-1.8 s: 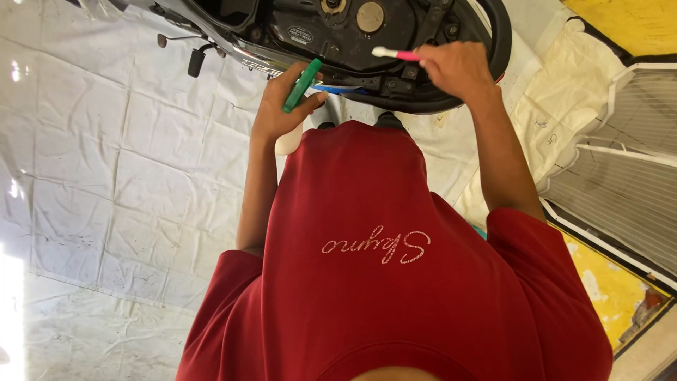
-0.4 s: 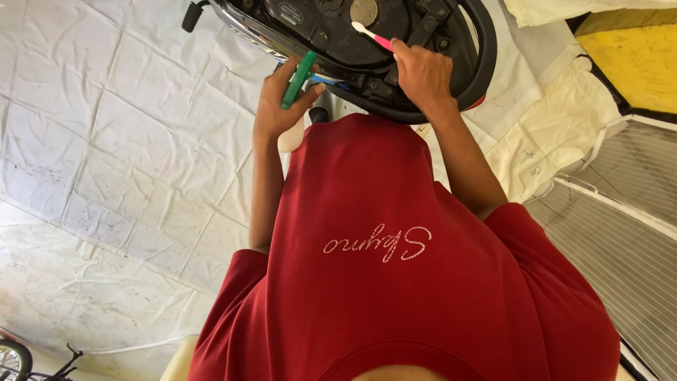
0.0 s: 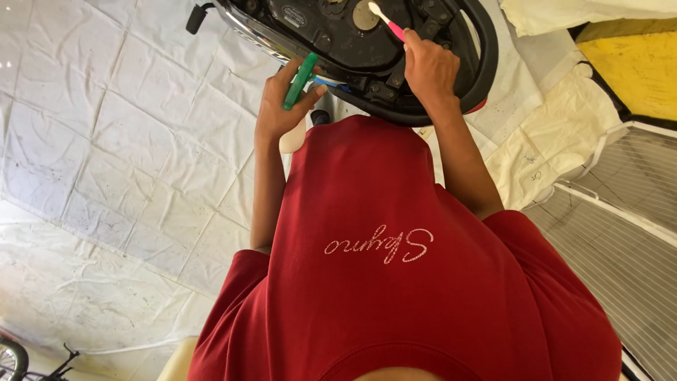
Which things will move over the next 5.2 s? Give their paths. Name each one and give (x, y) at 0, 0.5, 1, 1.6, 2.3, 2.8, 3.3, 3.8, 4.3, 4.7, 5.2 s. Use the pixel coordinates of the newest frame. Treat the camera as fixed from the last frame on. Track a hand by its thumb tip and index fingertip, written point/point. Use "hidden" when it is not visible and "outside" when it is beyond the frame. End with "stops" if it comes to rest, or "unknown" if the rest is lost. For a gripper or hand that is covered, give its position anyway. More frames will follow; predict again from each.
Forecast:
pink and white toothbrush: (396, 29) (394, 24) (395, 21) (388, 48) (422, 31) (411, 17) (409, 4) outside (382, 4) outside outside
right hand: (405, 42)/(405, 35) (402, 37)/(402, 35) (402, 36)/(403, 32) (406, 55)/(407, 45) (425, 49)/(429, 49) (417, 32)/(421, 35) (415, 19)/(417, 21) (410, 9)/(411, 9) (397, 11)/(399, 12) (402, 2)/(403, 2) (401, 5)/(402, 5)

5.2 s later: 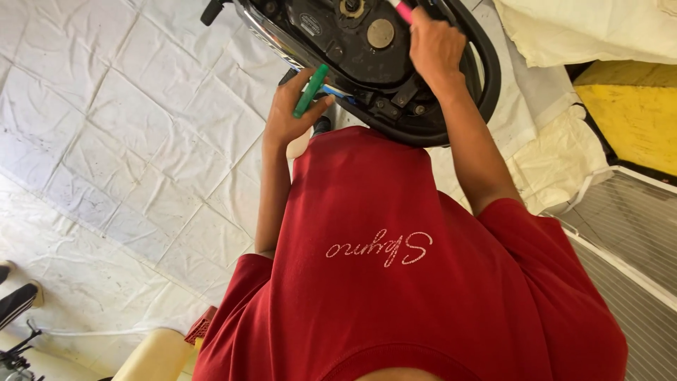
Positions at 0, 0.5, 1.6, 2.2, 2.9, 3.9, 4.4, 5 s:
pink and white toothbrush: (405, 12) (399, 23) (383, 62) (386, 78) (386, 82) (362, 55) (380, 33) (379, 35)
left hand: (329, 99)/(325, 77) (331, 98)/(324, 74) (330, 97)/(324, 75) (326, 99)/(321, 75) (324, 100)/(318, 76) (321, 100)/(312, 82) stops
right hand: (415, 22)/(416, 23) (406, 31)/(408, 34) (398, 70)/(399, 70) (406, 81)/(406, 74) (406, 83)/(409, 82) (380, 61)/(380, 51) (393, 50)/(394, 40) (390, 52)/(391, 45)

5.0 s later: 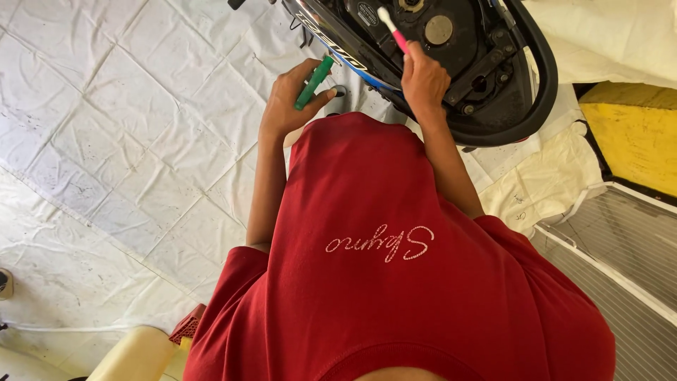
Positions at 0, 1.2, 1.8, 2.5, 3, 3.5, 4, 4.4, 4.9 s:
pink and white toothbrush: (399, 38) (377, 27) outside outside outside outside outside outside (388, 5)
right hand: (407, 56)/(409, 49) (390, 30)/(393, 29) (396, 6)/(398, 9) outside outside outside outside (406, 0)/(407, 1) (404, 11)/(407, 13)

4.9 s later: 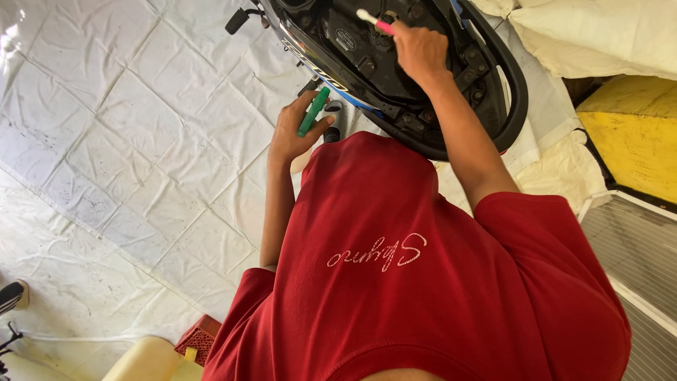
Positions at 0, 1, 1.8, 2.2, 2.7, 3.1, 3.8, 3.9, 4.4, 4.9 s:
pink and white toothbrush: (384, 28) (378, 50) (403, 47) (393, 64) (394, 58) (417, 37) (411, 27) (400, 31) stops
right hand: (400, 32)/(403, 34) (394, 54)/(394, 50) (408, 56)/(410, 58) (411, 66)/(411, 66) (411, 59)/(413, 62) (417, 48)/(422, 48) (415, 37)/(417, 39) (414, 34)/(416, 39) (414, 33)/(414, 31) (410, 32)/(413, 37)

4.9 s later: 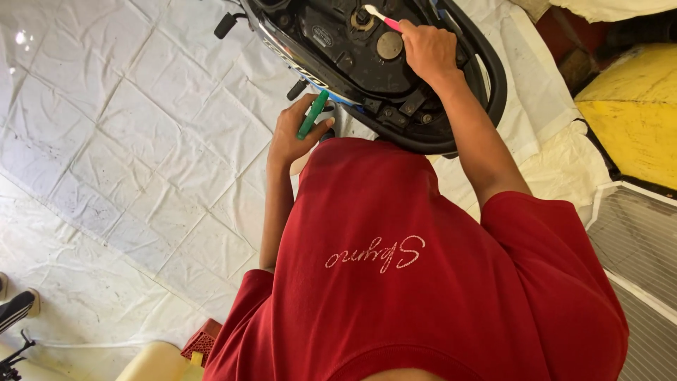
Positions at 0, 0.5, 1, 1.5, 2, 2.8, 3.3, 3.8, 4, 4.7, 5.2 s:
pink and white toothbrush: (392, 24) (380, 15) (368, 17) (367, 1) outside (351, 1) outside outside outside outside outside
left hand: (329, 121)/(325, 100) (328, 121)/(324, 101) (326, 120)/(319, 101) (325, 121)/(318, 102) (323, 120)/(313, 103) stops
right hand: (407, 22)/(410, 27) (393, 17)/(394, 17) (382, 11)/(385, 11) (379, 2)/outside (382, 3)/outside (365, 0)/outside outside outside outside outside outside

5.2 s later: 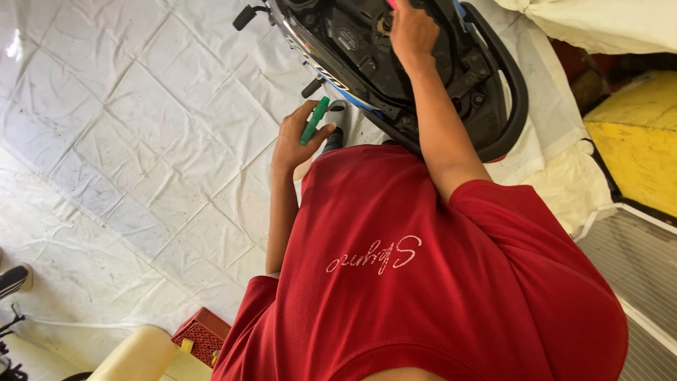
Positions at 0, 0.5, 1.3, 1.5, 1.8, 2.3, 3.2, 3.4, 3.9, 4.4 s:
pink and white toothbrush: (392, 3) (385, 5) (362, 26) (353, 34) (363, 30) (365, 48) (379, 54) (367, 73) (386, 54) (388, 65)
spray bottle with green nozzle: (309, 133) (310, 133) (311, 135) (314, 131) (316, 129) (319, 130) stops
left hand: (333, 128)/(326, 109) (333, 129)/(327, 110) (335, 129)/(329, 107) (337, 129)/(330, 104) (339, 129)/(336, 107) (341, 131)/(339, 109) stops
right hand: (389, 11)/outside (382, 16)/(385, 13) (366, 32)/(369, 27) (366, 43)/(370, 41) (369, 44)/(374, 43) (376, 62)/(380, 64) (389, 68)/(390, 69) (380, 75)/(380, 71) (389, 68)/(389, 62) (396, 78)/(396, 71)

